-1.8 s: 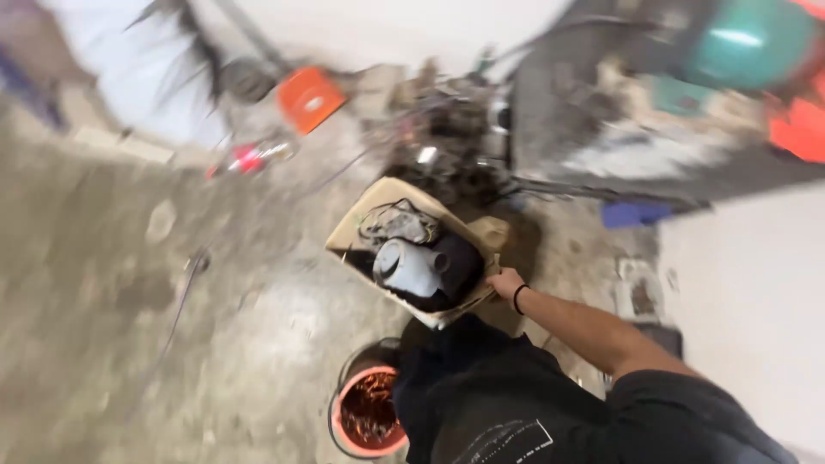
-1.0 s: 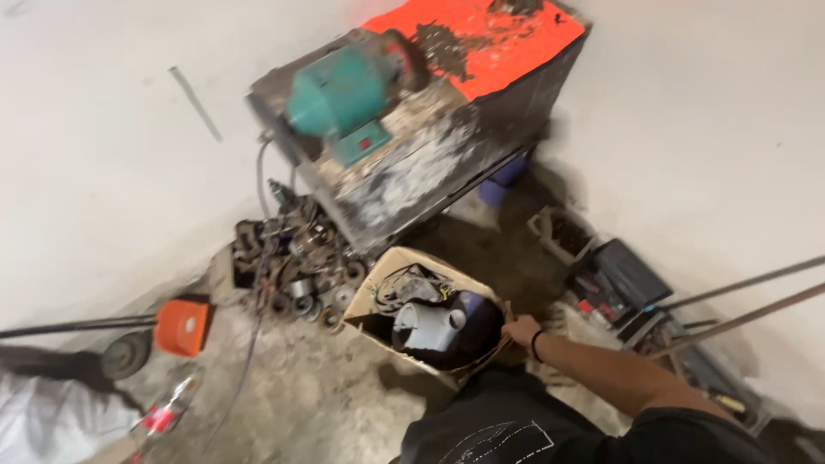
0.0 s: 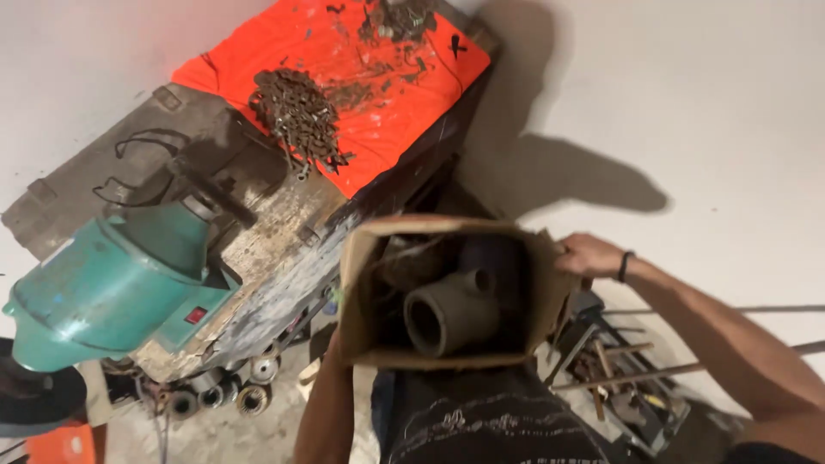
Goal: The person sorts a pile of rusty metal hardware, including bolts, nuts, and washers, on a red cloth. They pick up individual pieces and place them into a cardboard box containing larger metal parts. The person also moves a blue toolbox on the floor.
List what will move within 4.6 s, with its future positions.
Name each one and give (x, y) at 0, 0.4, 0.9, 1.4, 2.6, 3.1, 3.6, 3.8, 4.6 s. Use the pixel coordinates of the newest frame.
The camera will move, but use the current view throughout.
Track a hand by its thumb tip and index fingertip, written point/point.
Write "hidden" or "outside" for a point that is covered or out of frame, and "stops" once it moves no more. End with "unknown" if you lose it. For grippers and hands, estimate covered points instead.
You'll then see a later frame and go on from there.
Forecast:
cardboard box of parts: (451, 294) (454, 247) (448, 225) (442, 204) (453, 207) (453, 203) (454, 199) (455, 198) (448, 163)
left hand: (336, 312)/(357, 314) (361, 294)/(377, 288) (388, 293)/(392, 282) (347, 267)/(357, 254) (388, 241)/(357, 229) (390, 240)/(358, 227) (391, 235)/(358, 222) (393, 234)/(359, 220) (373, 190)/(317, 182)
right hand: (560, 264)/(561, 262) (530, 178)/(532, 182) (474, 140)/(488, 143) (467, 115)/(480, 122) (396, 39)/outside (404, 44)/(386, 20) (380, 50)/(365, 23) (439, 86)/(409, 72) (393, 55)/(391, 43)

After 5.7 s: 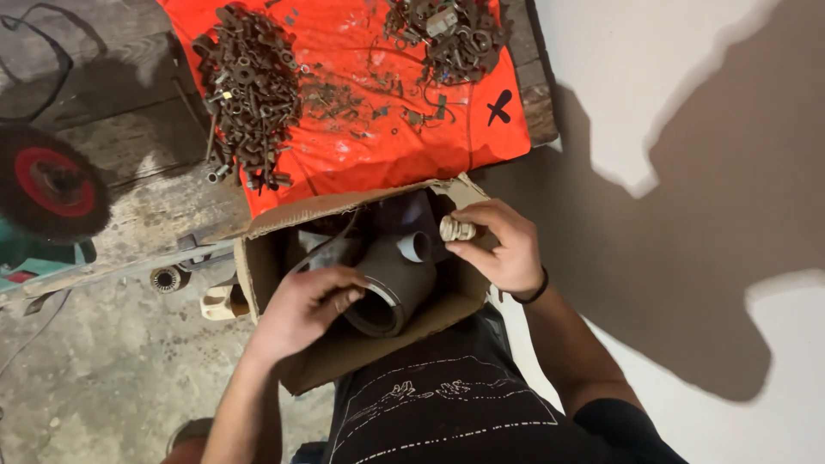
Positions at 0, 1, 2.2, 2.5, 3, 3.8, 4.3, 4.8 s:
cardboard box of parts: (363, 281) (363, 281) (363, 281) (370, 277) (379, 277) (381, 275) (379, 274) (374, 276)
small off-white pipe fitting: (456, 229) (308, 236) (182, 204) stops
tiny metal scrap piece: hidden hidden hidden hidden hidden hidden (446, 84) (437, 123)
left hand: (360, 294)/(362, 281) (315, 254)/(299, 222) (249, 255)/(226, 229) (301, 248)/(271, 219) (301, 246)/(274, 215) (304, 246)/(278, 216) (304, 246)/(278, 217) (315, 248)/(288, 215)
right hand: (452, 243)/(459, 214) (411, 269)/(399, 227) (484, 103)/(487, 88) (461, 78)/(473, 69) (461, 88)/(467, 85) (438, 97)/(441, 82) (448, 97)/(449, 93) (438, 132)/(437, 130)

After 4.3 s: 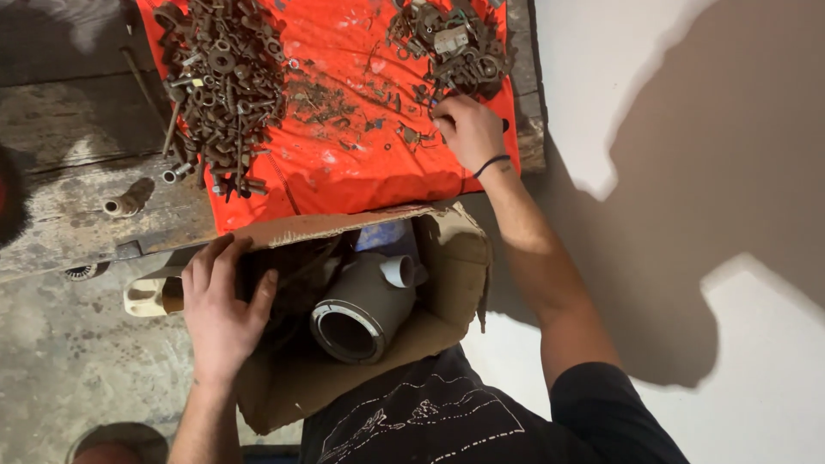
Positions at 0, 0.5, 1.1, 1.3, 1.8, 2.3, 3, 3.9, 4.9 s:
cardboard box of parts: (355, 309) (351, 315) (340, 316) (340, 316) (340, 316) (340, 316) (340, 316) (330, 308) (332, 309)
tiny metal scrap piece: (436, 106) (427, 151) (375, 288) (377, 287) (381, 280) (405, 144) hidden hidden hidden
left hand: (271, 274)/(244, 240) (286, 280)/(258, 244) (365, 290)/(362, 286) (366, 290)/(364, 283) (367, 290)/(364, 282) (333, 265)/(342, 261) (333, 250)/(338, 249) (338, 250)/(341, 247) (348, 256)/(349, 247)
right hand: (436, 119)/(438, 116) (428, 162)/(426, 158) (391, 292)/(386, 283) (389, 290)/(386, 281) (394, 284)/(387, 271) (417, 149)/(414, 133) (405, 188)/(414, 177) (425, 71)/(431, 64) (431, 93)/(437, 99)

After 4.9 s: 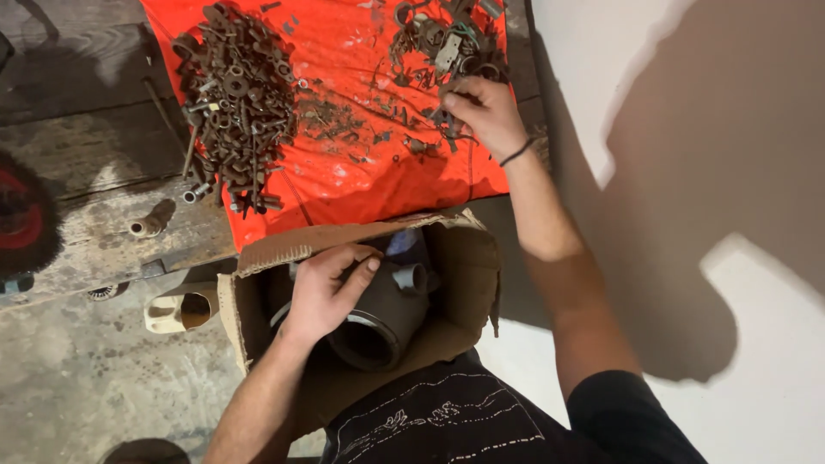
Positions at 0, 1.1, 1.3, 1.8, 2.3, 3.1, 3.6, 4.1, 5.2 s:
cardboard box of parts: (361, 316) (367, 308) (367, 306) (369, 304) (369, 307) (366, 318) (370, 304) (368, 298) (378, 321)
left hand: (374, 264)/(373, 256) (366, 257)/(366, 248) (365, 256)/(365, 247) (365, 253)/(363, 246) (368, 257)/(366, 246) (373, 263)/(373, 252) (373, 260)/(373, 250) (377, 247)/(376, 236) (394, 289)/(392, 282)
right hand: (445, 104)/(451, 109) (466, 106)/(515, 42) (447, 100)/(484, 32) (479, 103)/(482, 80) (482, 103)/(482, 96) (471, 117)/(463, 102) (466, 204)/(473, 208) (459, 233)/(453, 237) (403, 275)/(402, 221)

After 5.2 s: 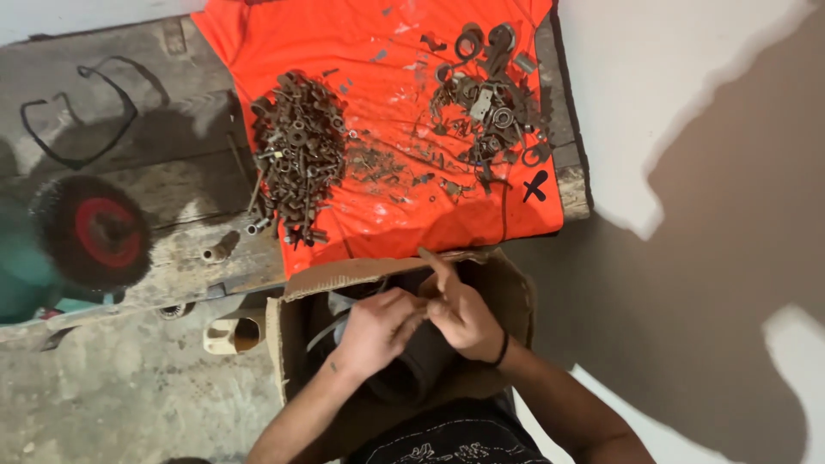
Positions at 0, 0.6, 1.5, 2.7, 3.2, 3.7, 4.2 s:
cardboard box of parts: (402, 348) (404, 348) (416, 332) (411, 353) (397, 342) (398, 345) (407, 357)
flat grey metal plate: (481, 103) (481, 103) (497, 113) (437, 310) hidden hidden hidden
round metal bearing: (503, 119) (503, 119) (503, 119) (503, 119) (497, 124) (504, 148) (504, 161)
left hand: (419, 318)/(417, 311) (317, 181)/(312, 171) (492, 137)/(498, 90) (425, 344)/(419, 302) (407, 325)/(407, 308) stops
right hand: (426, 303)/(428, 253) (508, 307)/(529, 271) (508, 298)/(525, 268) (520, 169)/(522, 155) (506, 134)/(500, 114) (503, 156)/(515, 134) (493, 170)/(497, 157)

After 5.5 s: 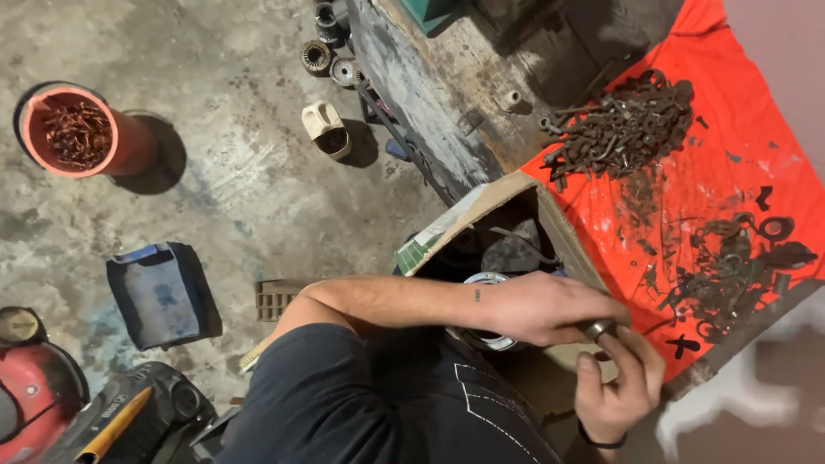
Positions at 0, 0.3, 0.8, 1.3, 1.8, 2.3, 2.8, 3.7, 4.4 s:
cardboard box of parts: (509, 290) (509, 290) (509, 290) (509, 290) (509, 290) (509, 290) (509, 290) (509, 290) (482, 280)
round metal bearing: (599, 330) (590, 337) (574, 347) (560, 355) (540, 370) (538, 388) (544, 365) (554, 365) hidden
left hand: (582, 349)/(621, 317) (566, 344)/(605, 345) (562, 363)/(593, 340) (552, 365)/(582, 350) (520, 376)/(538, 366) (525, 394)/(560, 383) (534, 376)/(543, 356) (530, 370)/(543, 348) (526, 275)/(529, 274)
right hand: (587, 350)/(610, 338) (579, 375)/(586, 355) (559, 380)/(575, 348) (573, 361)/(601, 339) (544, 372)/(573, 343) (523, 387)/(555, 336) (545, 363)/(573, 366) (535, 363)/(608, 344) (705, 340)/(724, 338)

